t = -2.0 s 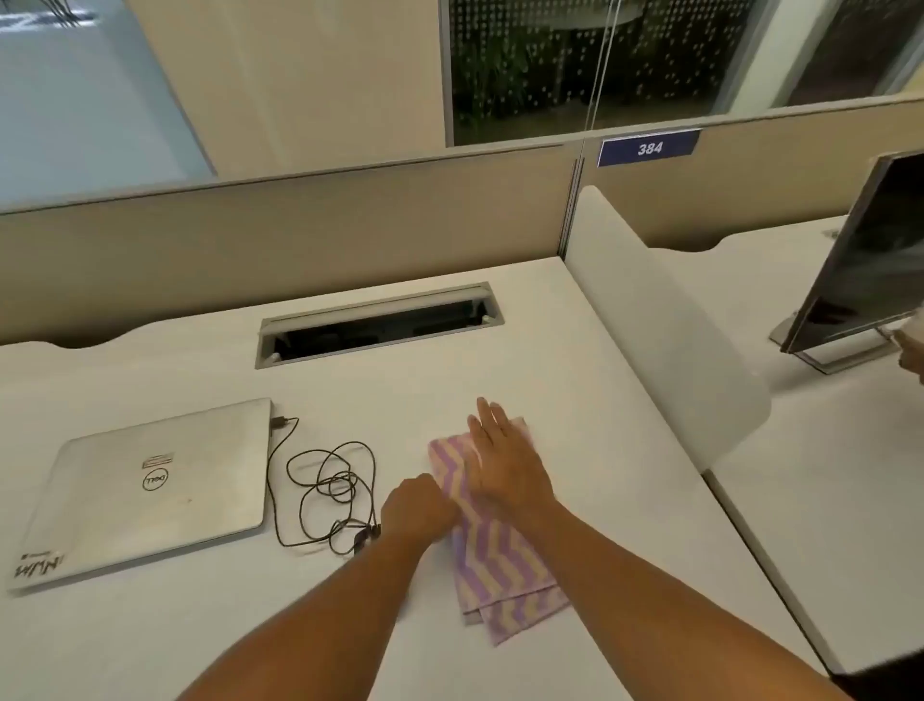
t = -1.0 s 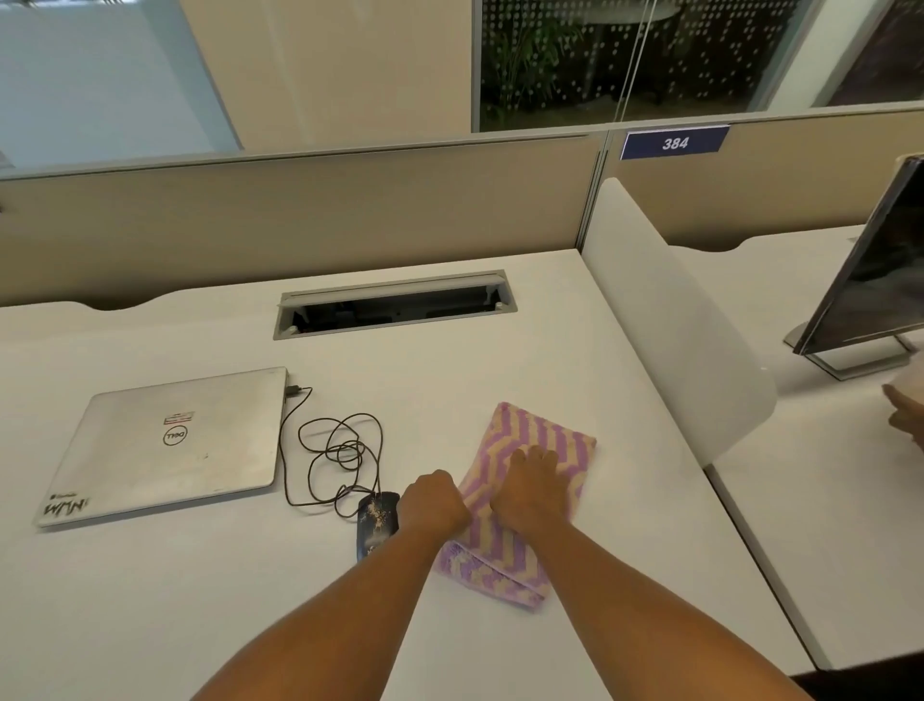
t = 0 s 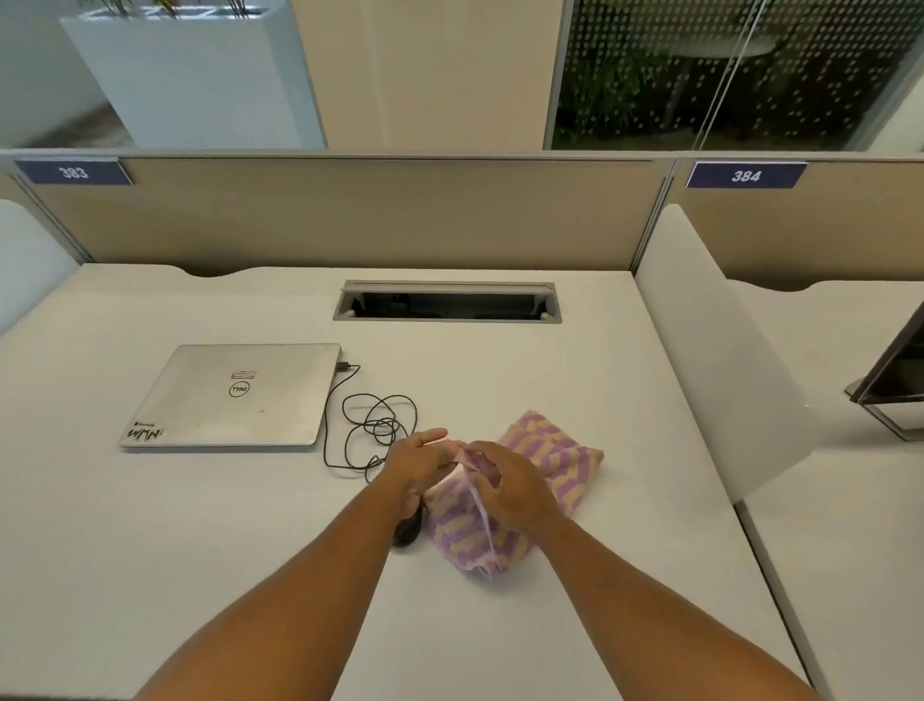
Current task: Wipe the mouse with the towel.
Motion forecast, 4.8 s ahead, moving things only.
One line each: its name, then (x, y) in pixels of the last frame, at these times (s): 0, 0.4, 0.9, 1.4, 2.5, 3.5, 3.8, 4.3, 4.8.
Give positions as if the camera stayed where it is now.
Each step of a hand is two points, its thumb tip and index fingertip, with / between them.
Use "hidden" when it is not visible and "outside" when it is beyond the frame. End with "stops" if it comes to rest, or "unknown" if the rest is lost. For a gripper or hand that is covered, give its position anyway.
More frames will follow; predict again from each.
pink and purple zigzag towel: (517, 489) (510, 486) (501, 486) (495, 482) (490, 477) (484, 472) (487, 474) (485, 477) (487, 487)
left hand: (456, 447)/(450, 435) (419, 501)/(392, 453) (402, 558)/(384, 467) (392, 564)/(380, 475) (402, 557)/(386, 458) (406, 556)/(390, 460) stops
right hand: (469, 469)/(468, 445) (458, 462)/(447, 451) (433, 462)/(418, 454) (421, 463)/(409, 459) (410, 461)/(397, 463) (402, 475)/(393, 478) (393, 498)/(389, 497) (392, 504)/(384, 506) (425, 493)/(413, 489)

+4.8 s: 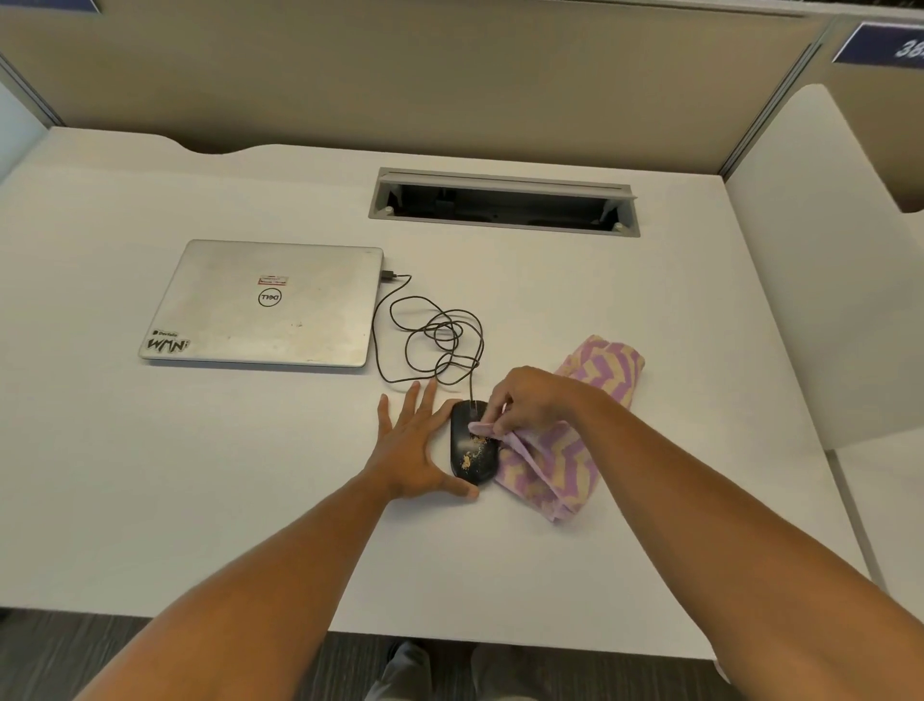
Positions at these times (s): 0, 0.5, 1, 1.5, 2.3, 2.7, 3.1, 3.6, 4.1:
right hand: (498, 428)/(483, 423) (485, 428)/(478, 426) (480, 432)/(473, 426) (477, 450)/(450, 456) (496, 480)/(493, 482) (479, 470)/(458, 474) (505, 470)/(487, 478) (478, 465)/(465, 463) (484, 429)/(488, 429)

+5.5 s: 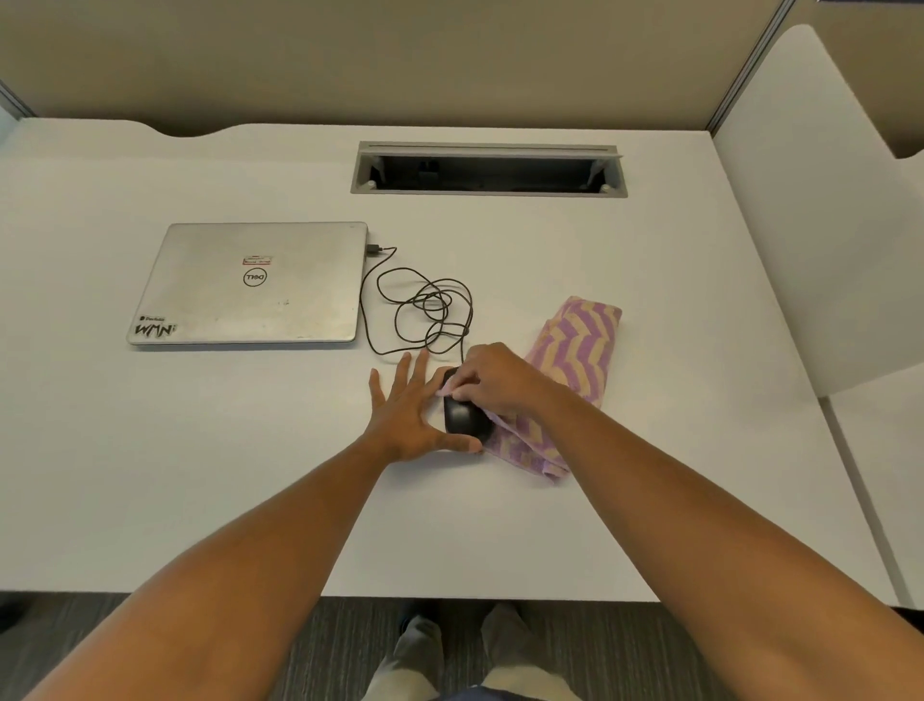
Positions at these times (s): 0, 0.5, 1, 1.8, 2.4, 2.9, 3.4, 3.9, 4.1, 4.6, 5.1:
pink and purple zigzag towel: (560, 379) (559, 379) (560, 378) (558, 389) (560, 389) (558, 392) (562, 392) (564, 390) (582, 386) (583, 382) (574, 383)
left hand: (481, 446)/(450, 361) (479, 448)/(449, 360) (478, 448)/(449, 360) (471, 447)/(445, 362) (463, 396)/(450, 363) (462, 396)/(449, 363) (463, 397)/(449, 363) (462, 397)/(449, 364) (466, 398)/(444, 361) (480, 455)/(453, 365) (480, 454)/(454, 366)
right hand: (452, 391)/(445, 390) (476, 367)/(463, 363) (444, 370)/(457, 377) (477, 439)/(474, 440) (473, 413)/(471, 410) (472, 444)/(471, 442) (497, 448)/(476, 442) (490, 433)/(478, 429) (525, 418)/(512, 413) (488, 388)/(481, 385) (474, 389)/(470, 386)

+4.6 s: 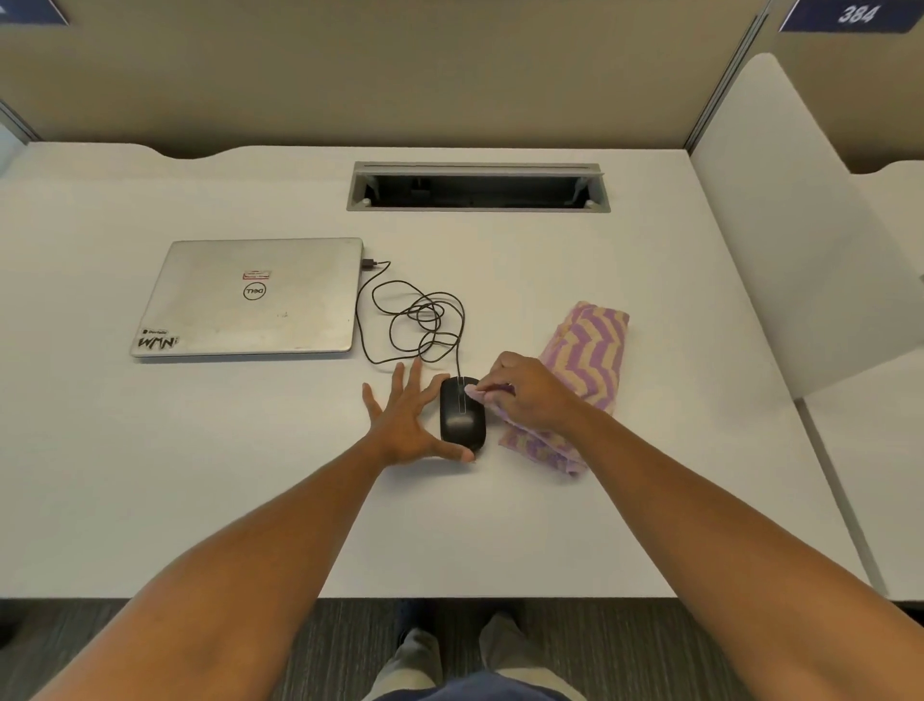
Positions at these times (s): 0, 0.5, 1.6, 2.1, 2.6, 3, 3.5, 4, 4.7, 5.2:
pink and purple zigzag towel: (569, 386) (561, 387) (544, 386) stops
right hand: (479, 393)/(473, 391) (466, 395)/(462, 392) (437, 413)/(442, 397) (450, 389)/(445, 386) (452, 387)/(447, 384) (445, 438)/(441, 431) (457, 441)/(436, 441) (453, 429)/(436, 436) (484, 373)/(478, 375) (452, 405)/(442, 403)

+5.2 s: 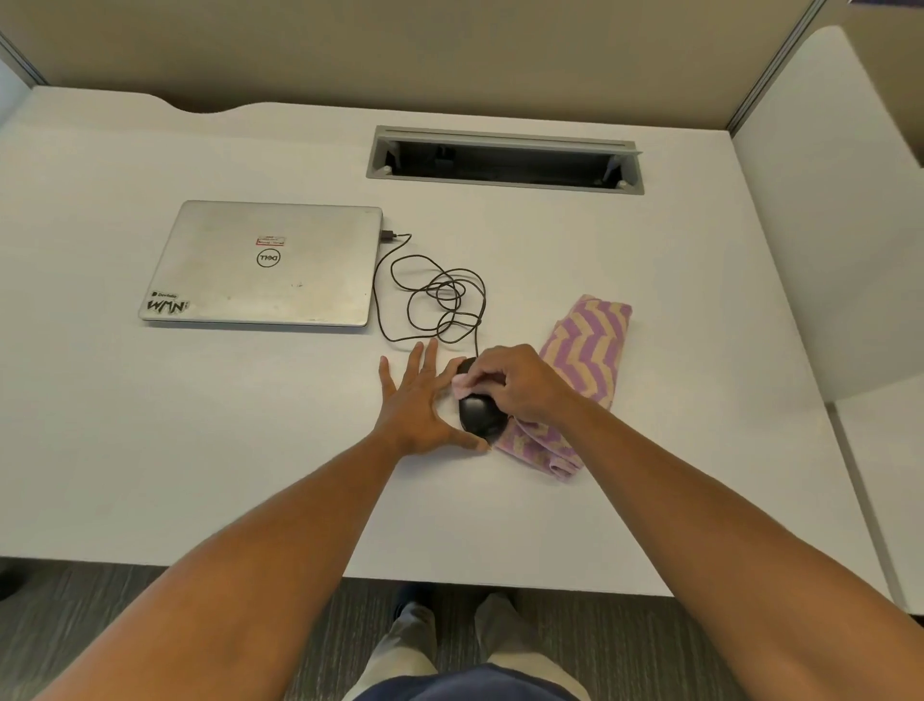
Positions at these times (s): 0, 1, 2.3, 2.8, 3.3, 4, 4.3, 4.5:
right hand: (471, 389)/(461, 386) (497, 378)/(492, 368) (503, 366)/(492, 359) (484, 367)/(470, 365) (489, 360)/(482, 358) (491, 432)/(487, 437) (501, 403)/(502, 400) (511, 366)/(497, 364)

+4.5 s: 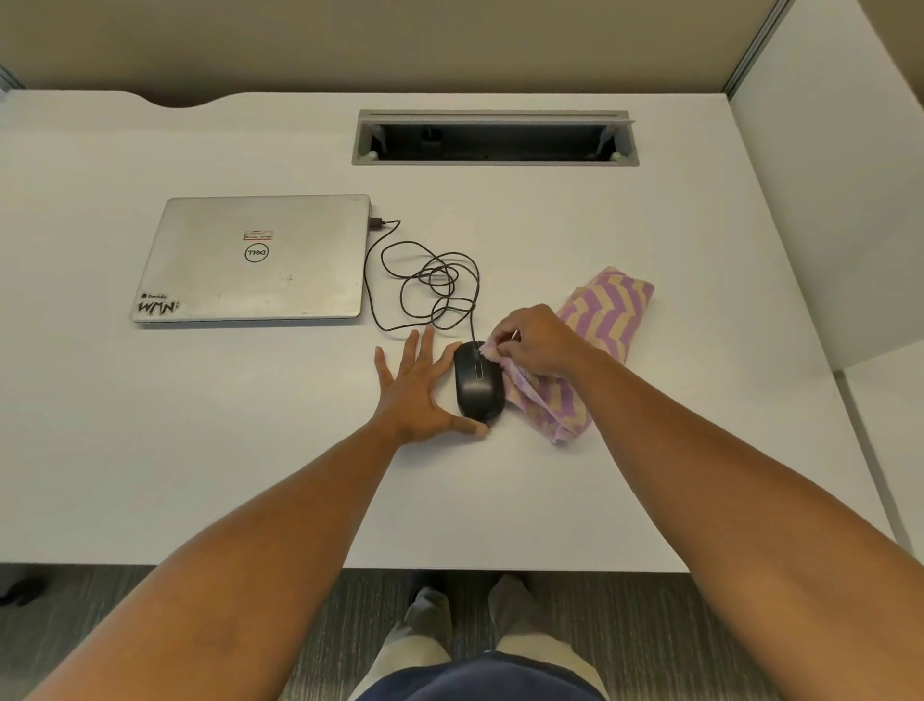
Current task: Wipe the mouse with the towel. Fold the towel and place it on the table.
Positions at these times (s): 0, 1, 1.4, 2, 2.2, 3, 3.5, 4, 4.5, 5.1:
pink and purple zigzag towel: (580, 353) (583, 357) (572, 371) (578, 361) (579, 360) (623, 275) (636, 212) (642, 203) (639, 212) (619, 208)
left hand: (488, 431)/(460, 339) (486, 392)/(448, 332) (501, 330)/(489, 338) (574, 310)/(562, 293) (565, 303)/(565, 312) (635, 212)/(619, 193) (631, 135)/(634, 127) (645, 107)/(653, 108) (669, 113)/(675, 102) (665, 56)/(673, 62)
right hand: (508, 350)/(494, 347) (497, 371)/(500, 371) (526, 331)/(524, 334) (611, 310)/(649, 301) (613, 318)/(642, 315) (630, 217)/(672, 151) (653, 143)/(710, 181) (720, 136)/(696, 74) (718, 157)/(667, 89) (721, 165)/(711, 127)

